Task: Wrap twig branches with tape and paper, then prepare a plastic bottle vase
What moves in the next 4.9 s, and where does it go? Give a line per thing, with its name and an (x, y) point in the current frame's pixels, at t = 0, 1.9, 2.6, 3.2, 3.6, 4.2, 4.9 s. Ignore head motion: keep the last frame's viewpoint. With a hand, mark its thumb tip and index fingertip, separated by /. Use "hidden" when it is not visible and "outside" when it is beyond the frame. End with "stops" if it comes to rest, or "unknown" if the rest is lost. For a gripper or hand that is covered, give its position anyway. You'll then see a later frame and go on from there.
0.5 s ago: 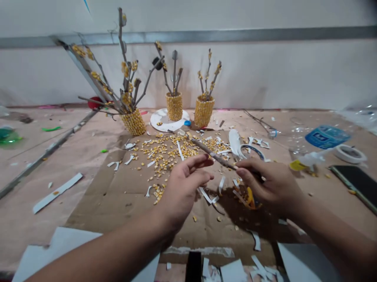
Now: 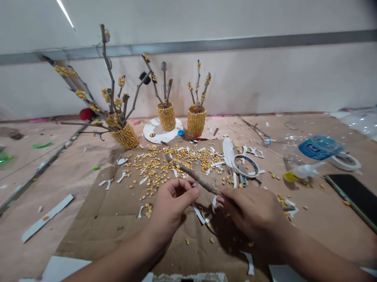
long gray-brown twig: (213, 190) hidden hidden (199, 197) (202, 196) (211, 205) (210, 204)

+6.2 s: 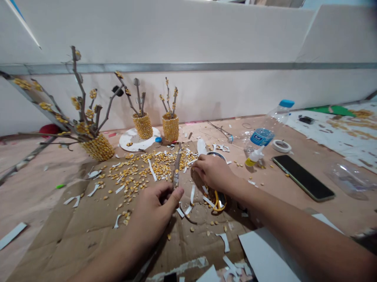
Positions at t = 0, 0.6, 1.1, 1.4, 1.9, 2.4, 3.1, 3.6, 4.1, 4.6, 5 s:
long gray-brown twig: (174, 188) (179, 189) (182, 192) (183, 194) (177, 186) (166, 200) (175, 195) (184, 206) (185, 209) (186, 209) (179, 204)
yellow corn kernel: hidden (193, 176) (185, 178) (186, 180) hidden hidden hidden hidden hidden hidden hidden
left hand: (182, 188)/(175, 206) (186, 190)/(181, 209) (189, 197)/(183, 214) (189, 199)/(182, 217) (186, 188)/(178, 209) (180, 179)/(179, 190) (192, 186)/(189, 188) (200, 203)/(195, 193) (199, 206)/(196, 193) (200, 209)/(198, 197) (195, 197)/(191, 188)
right hand: (197, 168)/(194, 170) (191, 174)/(190, 177) (187, 180)/(190, 183) (187, 180)/(193, 184) (198, 164)/(200, 169) (209, 179)/(205, 182) (204, 184)/(202, 186) (195, 180)/(192, 185) (193, 183)/(192, 186) (192, 185)/(194, 189) (183, 191)/(192, 202)

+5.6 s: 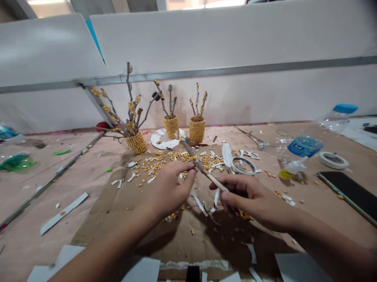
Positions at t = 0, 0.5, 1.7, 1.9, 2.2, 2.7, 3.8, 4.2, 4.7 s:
long gray-brown twig: (212, 179) (214, 167) (206, 173) (207, 173) (207, 173) (206, 175) (215, 168) stops
left hand: (195, 173)/(201, 173) (166, 159)/(168, 159) (193, 172)/(195, 172) (193, 173)/(196, 173) (193, 174)/(195, 175) (192, 173)/(192, 175) (181, 169)/(183, 171) (181, 169)/(183, 170) (185, 167)/(184, 169)
right hand: (215, 196)/(207, 194) (219, 182)/(214, 181) (218, 186)/(216, 187) (218, 186)/(216, 187) (218, 186)/(216, 186) (220, 189)/(216, 189) (226, 178)/(224, 180) stops

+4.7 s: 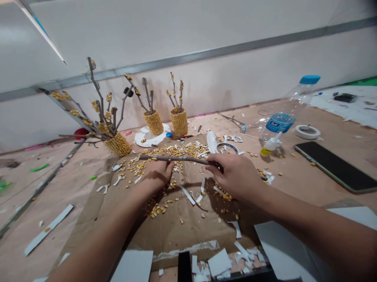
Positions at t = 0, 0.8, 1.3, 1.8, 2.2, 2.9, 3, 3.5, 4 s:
long gray-brown twig: (197, 161) (198, 155) (197, 160) (197, 160) (197, 161) (200, 155) (205, 150) stops
left hand: (171, 163)/(170, 165) (176, 167)/(178, 167) (179, 169)/(180, 169) (179, 169)/(179, 169) (178, 168)/(177, 169) (171, 166)/(171, 168) (163, 162)/(162, 165) (166, 168)/(169, 168) (167, 166)/(170, 168)
right hand: (209, 166)/(208, 166) (212, 160)/(208, 160) (210, 164)/(207, 165) (210, 165)/(208, 166) (209, 165)/(207, 166) (213, 160)/(208, 161) (215, 156)/(210, 156) stops

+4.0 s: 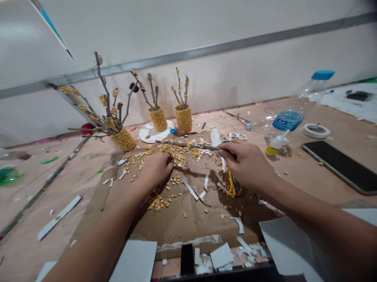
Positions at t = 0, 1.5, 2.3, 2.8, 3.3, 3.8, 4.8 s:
long gray-brown twig: (207, 146) (202, 161) (210, 151) (211, 151) (209, 151) stops
left hand: (170, 161)/(173, 164) (183, 159)/(183, 162) (160, 157)/(165, 155) (156, 155)/(158, 155) (156, 164)/(159, 165) (159, 165)/(160, 168) (162, 169)/(169, 170)
right hand: (221, 151)/(215, 151) (211, 165)/(205, 167) (217, 156)/(215, 156) stops

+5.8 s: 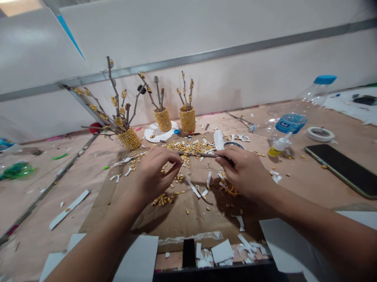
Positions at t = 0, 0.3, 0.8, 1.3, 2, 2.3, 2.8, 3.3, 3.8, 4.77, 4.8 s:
long gray-brown twig: (209, 156) (207, 159) (206, 160) (206, 162) (206, 166) (207, 161) (207, 154) (198, 166) (208, 159) (210, 161) (210, 161)
left hand: (179, 162)/(181, 166) (183, 162)/(184, 167) (183, 163)/(186, 166) (180, 161)/(184, 162) (181, 161)/(183, 153) (174, 158)/(174, 149) (191, 163)/(190, 163) (198, 161)/(196, 170) (194, 174)/(194, 177) (174, 163)/(175, 168) (174, 163)/(175, 168)
right hand: (218, 157)/(213, 159) (215, 161)/(210, 161) (214, 163)/(209, 163) (213, 164)/(207, 164) (213, 167)/(208, 169) (214, 163)/(210, 162) (216, 159)/(211, 157) (205, 169)/(197, 166) (211, 164)/(208, 164) (213, 163)/(212, 165) (213, 163)/(212, 165)

